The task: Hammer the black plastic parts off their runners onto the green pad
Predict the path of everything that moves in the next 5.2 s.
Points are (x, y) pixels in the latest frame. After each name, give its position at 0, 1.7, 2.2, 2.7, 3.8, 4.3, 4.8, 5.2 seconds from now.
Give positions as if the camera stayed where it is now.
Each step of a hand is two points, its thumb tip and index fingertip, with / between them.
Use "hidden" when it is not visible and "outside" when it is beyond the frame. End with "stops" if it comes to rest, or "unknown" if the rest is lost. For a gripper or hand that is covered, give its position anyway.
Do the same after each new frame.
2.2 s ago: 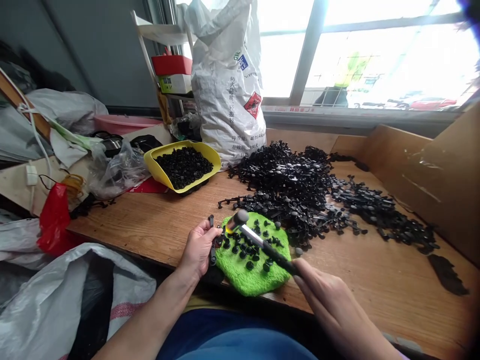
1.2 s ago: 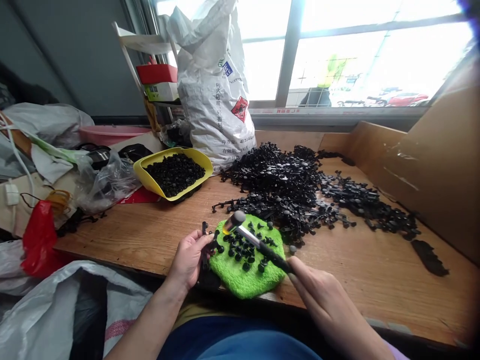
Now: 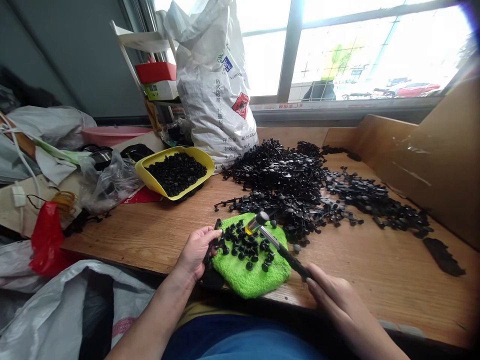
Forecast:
small mallet with yellow tip and black handle: (281, 249) (257, 241) (280, 241) (307, 241) (316, 242) (314, 240) (315, 242) (311, 242)
black plastic runner with parts: (213, 245) (216, 238) outside hidden hidden hidden hidden hidden
black plastic runner with parts: (229, 204) (229, 204) (229, 204) (229, 204) (190, 240) (217, 224) (222, 225) (223, 225)
left hand: (224, 232)/(220, 235) (227, 231)/(220, 237) (82, 324)/(63, 336) (112, 280)/(106, 288) (189, 234)/(198, 231) (219, 218)/(214, 210) (226, 219)/(223, 212) (226, 218)/(223, 211)
right hand: (307, 280)/(301, 281) (286, 259)/(290, 270) unknown

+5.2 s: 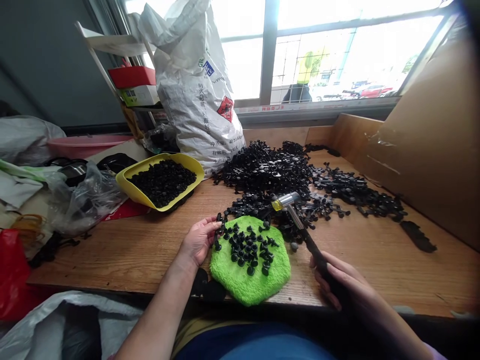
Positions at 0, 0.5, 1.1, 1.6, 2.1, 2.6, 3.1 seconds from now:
small mallet with yellow tip and black handle: (307, 239) (286, 227) (266, 226) (256, 234) (282, 232) (273, 224) (256, 235)
right hand: (325, 261)/(317, 267) (305, 254)/(300, 260) (288, 247)/(289, 259) (284, 251)/(289, 262) (305, 257)/(307, 268) (296, 247)/(293, 255) (285, 247)/(292, 260)

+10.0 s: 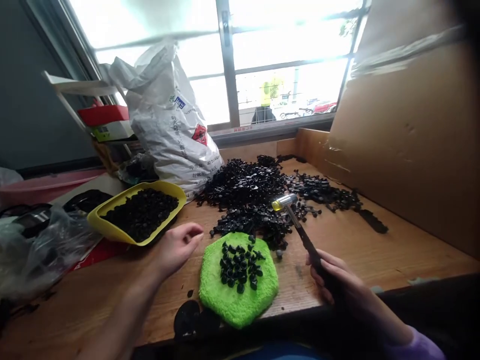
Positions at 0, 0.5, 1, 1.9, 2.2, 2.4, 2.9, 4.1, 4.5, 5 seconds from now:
small mallet with yellow tip and black handle: (305, 240) (314, 235) (311, 235) (310, 237) (309, 236) (309, 237) stops
black plastic runner with parts: hidden (224, 204) (226, 210) (175, 241) (157, 260) (154, 262) (156, 269) (166, 268) (166, 275) (182, 263)
left hand: (202, 238)/(204, 235) (228, 204)/(226, 204) (226, 214)/(225, 212) (177, 239)/(177, 236) (161, 264)/(158, 253) (159, 267)/(158, 259) (161, 285)/(159, 259) (163, 274)/(160, 268) (156, 278)/(166, 272) (181, 254)/(182, 262)
right hand: (321, 259)/(311, 264) (331, 257)/(319, 259) (328, 258)/(315, 260) (327, 258)/(316, 260) stops

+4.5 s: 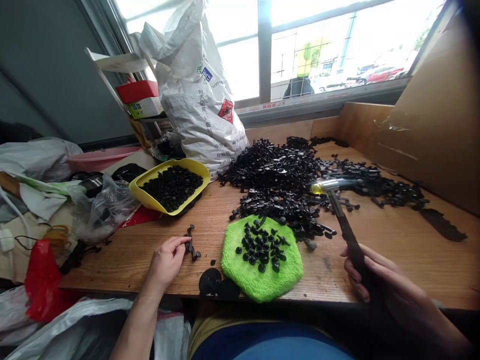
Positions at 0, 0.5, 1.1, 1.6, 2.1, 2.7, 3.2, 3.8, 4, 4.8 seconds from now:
small mallet with yellow tip and black handle: (347, 229) (347, 232) (349, 232) (349, 230) (348, 231) (348, 229) (339, 234) (277, 249) (284, 241) (301, 251)
black plastic runner with parts: (191, 243) (205, 235) (214, 234) (202, 245) (194, 251) (228, 246) (228, 249) (226, 247) (226, 247) (230, 265)
left hand: (183, 245)/(191, 241) (205, 228)/(205, 234) (206, 244)/(215, 235) (197, 253)/(201, 246) (200, 258)/(198, 256) (234, 241)/(229, 231) (236, 241)/(229, 235) (235, 240)/(226, 235) (235, 240)/(226, 235) (235, 259)/(231, 250)
right hand: (363, 257)/(348, 255) (365, 255)/(349, 256) (366, 258)/(352, 256) (364, 256)/(351, 258) (364, 257)/(348, 253) (363, 256)/(349, 258) (354, 256)/(342, 261) (313, 273)/(313, 282) (313, 269)/(313, 280) (336, 282)/(327, 283)

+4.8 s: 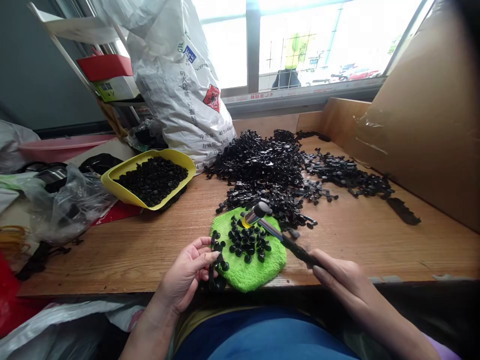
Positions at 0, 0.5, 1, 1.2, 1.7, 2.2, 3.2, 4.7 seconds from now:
small mallet with yellow tip and black handle: (285, 241) (281, 249) (268, 251) (274, 242) (265, 250) (280, 241) (264, 248) (276, 237)
left hand: (221, 252)/(218, 243) (227, 246)/(222, 246) (227, 247)/(220, 248) (229, 247)/(220, 248) stops
right hand: (316, 268)/(308, 270) (313, 275)/(306, 279) (307, 272)/(308, 284) (310, 268)/(307, 275) (305, 268)/(307, 278) (316, 264)/(307, 269) (310, 268)/(312, 277) (315, 263)/(315, 271)

